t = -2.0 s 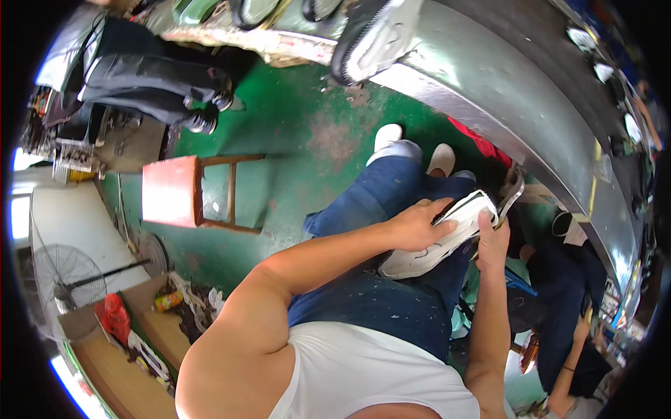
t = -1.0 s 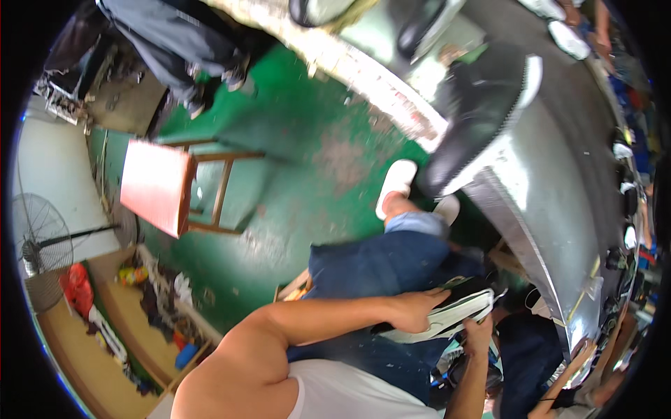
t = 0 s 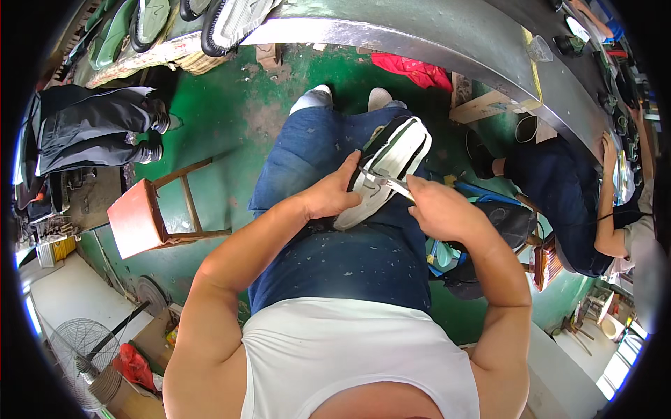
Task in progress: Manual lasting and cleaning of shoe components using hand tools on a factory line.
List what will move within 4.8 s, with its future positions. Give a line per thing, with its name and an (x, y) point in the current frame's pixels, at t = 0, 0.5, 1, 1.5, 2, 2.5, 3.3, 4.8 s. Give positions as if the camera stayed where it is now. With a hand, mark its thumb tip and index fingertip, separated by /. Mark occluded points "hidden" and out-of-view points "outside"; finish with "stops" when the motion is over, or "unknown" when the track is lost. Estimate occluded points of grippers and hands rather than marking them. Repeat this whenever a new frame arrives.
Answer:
metal lasting pliers: (394, 185) (386, 183) (403, 161) (400, 150) (400, 175) (437, 186) (411, 152) (390, 157)
black shoe on green last: (384, 171) (373, 159) (374, 162) (377, 164) (372, 163) (390, 154) (383, 169) (372, 159)
left hand: (360, 196)/(359, 154) (345, 145)/(346, 144) (365, 165)/(378, 138) (375, 176)/(388, 148) (349, 206)/(349, 155) (426, 132)/(437, 43) (363, 165)/(367, 157) (378, 124)/(378, 124)
right hand: (409, 204)/(412, 184) (393, 210)/(396, 195) (406, 185)/(411, 179) (404, 160)/(412, 164) (392, 200)/(394, 198) (423, 204)/(422, 194) (409, 177)/(406, 176) (393, 178)/(399, 184)

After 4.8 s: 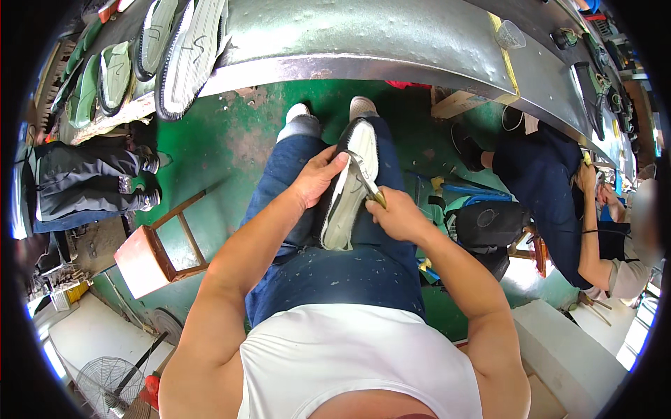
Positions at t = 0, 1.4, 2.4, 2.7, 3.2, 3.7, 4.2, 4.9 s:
metal lasting pliers: (366, 181) (385, 208) (376, 220) (374, 234) (369, 243) (364, 208) (397, 203) (397, 193)
black shoe on green last: (348, 185) (351, 188) (355, 182) (358, 183) (359, 185) (352, 190) (321, 153) outside
left hand: (348, 153)/(352, 148) (371, 162)/(363, 156) (368, 179)/(354, 148) (362, 193)/(341, 148) (351, 215)/(331, 172) (346, 221)/(324, 172) (341, 124)/(330, 102) outside
right hand: (370, 203)/(378, 207) (401, 227)/(398, 208) (393, 234)/(397, 222) (388, 246)/(391, 237) (391, 251)/(395, 248) (368, 223)/(381, 221) (399, 211)/(388, 221) (401, 199)/(387, 214)

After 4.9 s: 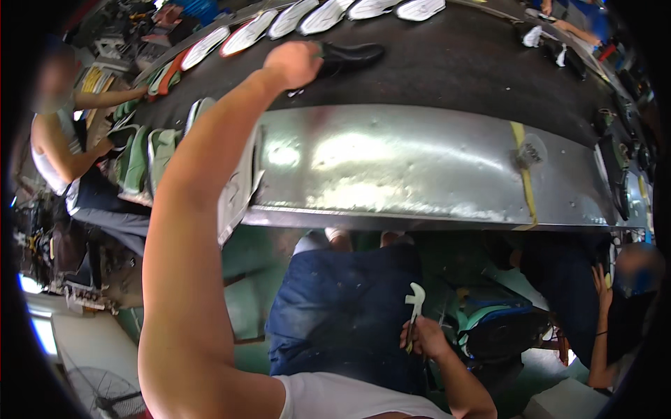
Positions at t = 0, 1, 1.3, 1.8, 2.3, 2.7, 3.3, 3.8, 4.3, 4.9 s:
metal lasting pliers: (415, 312) (364, 336) (352, 338) (360, 307) (360, 296) (395, 298) (395, 335) (376, 333) (405, 304) (387, 310)
black shoe on green last: (338, 58) (290, 118) (263, 159) (263, 159) (263, 159) (263, 159) hidden hidden hidden hidden
black shoe on green last: (240, 183) (337, 311) (340, 314) (343, 307) (349, 304) (372, 292) (384, 295) (384, 294) (381, 298) (380, 291)
left hand: (324, 63)/(313, 54) (327, 315)/(320, 273) (317, 313)/(320, 278) (322, 291)/(325, 268) (330, 290)/(331, 264) (342, 301)/(343, 276) (351, 332)/(354, 294) (345, 297)/(351, 289) (367, 312)/(376, 288) (358, 324)/(346, 292)
right hand: (418, 318)/(404, 330) (363, 368)/(359, 352) (356, 361)/(349, 349) (364, 325)/(368, 311) (358, 323)/(370, 310) (378, 316)/(386, 310) (402, 351)/(406, 332) (386, 350)/(390, 332) (409, 323)/(414, 314) (392, 322)/(402, 320)

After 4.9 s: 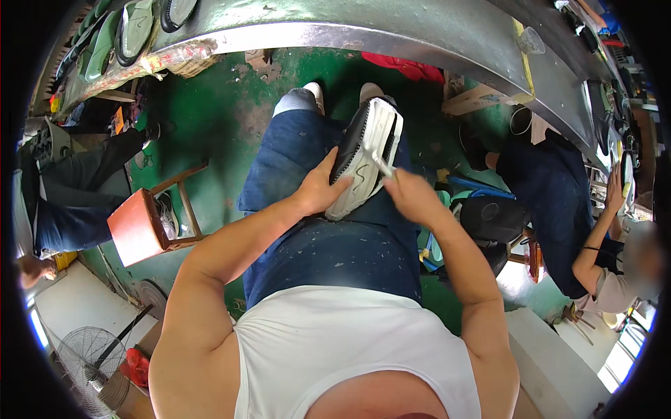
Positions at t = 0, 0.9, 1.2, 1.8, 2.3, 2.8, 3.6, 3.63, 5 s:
metal lasting pliers: (382, 166) (406, 177) (395, 171) (380, 177) (392, 165) (408, 170) (403, 177) (397, 182) (378, 227)
black shoe on green last: (365, 157) (366, 162) (373, 168) (366, 163) (368, 163) (366, 166) (363, 166) (363, 166) (369, 167)
left hand: (348, 182)/(333, 148) (356, 160)/(354, 155) (363, 166)/(356, 164) (372, 148)/(370, 126) (371, 150)/(366, 123) (369, 150)/(382, 136) (375, 156)/(372, 140) (375, 156)/(372, 141) (364, 187)/(351, 149)
right hand: (388, 177)/(396, 180) (405, 206)/(406, 195) (408, 200)/(411, 188) (374, 196)/(374, 194) (384, 177)/(382, 188) (411, 183)/(398, 190) (406, 203)/(405, 201) (405, 211)/(405, 207) (400, 238)/(402, 234)

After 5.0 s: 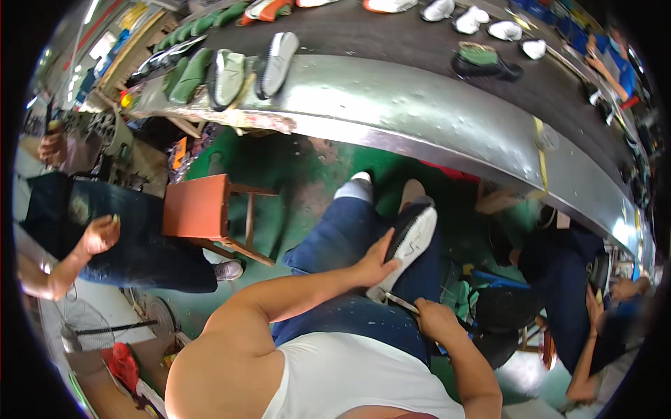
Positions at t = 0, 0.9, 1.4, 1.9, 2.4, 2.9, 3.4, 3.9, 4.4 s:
metal lasting pliers: (401, 302) (429, 266) (439, 246) (445, 242) (439, 239) (424, 260) (439, 265) (408, 250) (403, 237)
black shoe on green last: (402, 249) (411, 133) (449, 39) (455, 48) stops
orange shoe on last: (390, 4) (390, 4) (390, 4) (390, 4) (395, 18) (379, 172) (385, 260) (379, 240) (377, 241)
left hand: (395, 265)/(389, 231) (375, 151)/(379, 128) (444, 54)/(446, 49) (397, 6)/outside (402, 15)/(394, 23) (362, 202)/(358, 158) (429, 247)/(423, 221) (386, 213)/(392, 182) (378, 210)/(386, 187)
right hand: (419, 313)/(421, 310) (429, 274)/(422, 283) (443, 255)/(431, 264) (447, 227)/(438, 232) (446, 229)/(432, 238) (430, 267)/(414, 275) (435, 273)/(427, 273) (403, 276)/(399, 264) (401, 260)/(405, 249)

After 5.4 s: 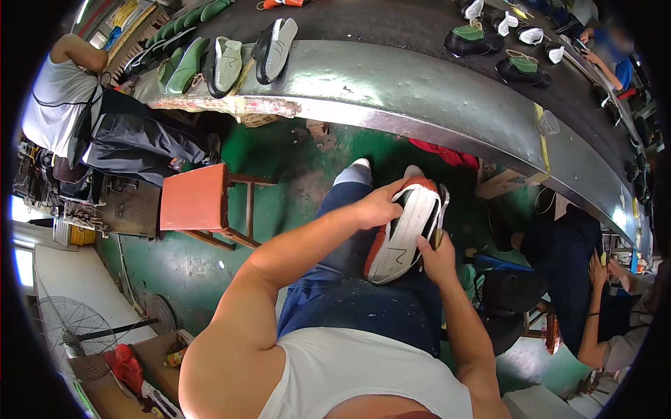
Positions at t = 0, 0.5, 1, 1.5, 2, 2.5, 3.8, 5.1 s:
metal lasting pliers: (439, 218) (449, 232) (420, 258) (425, 224) (448, 227) (473, 205) (428, 241) (435, 236)
left hand: (399, 215)/(415, 179) (390, 249)/(404, 213) (392, 232)/(399, 226) (393, 222)/(393, 206) (405, 236)/(418, 214) (394, 247)/(391, 210) (399, 205)/(410, 213) (410, 226)/(419, 205)
right hand: (420, 240)/(430, 234) (436, 251)/(443, 244) (432, 275)/(434, 258) (437, 246)/(442, 231) (445, 246)/(447, 246) (460, 217)/(452, 222) (432, 261)/(437, 240) (436, 246)/(431, 256)

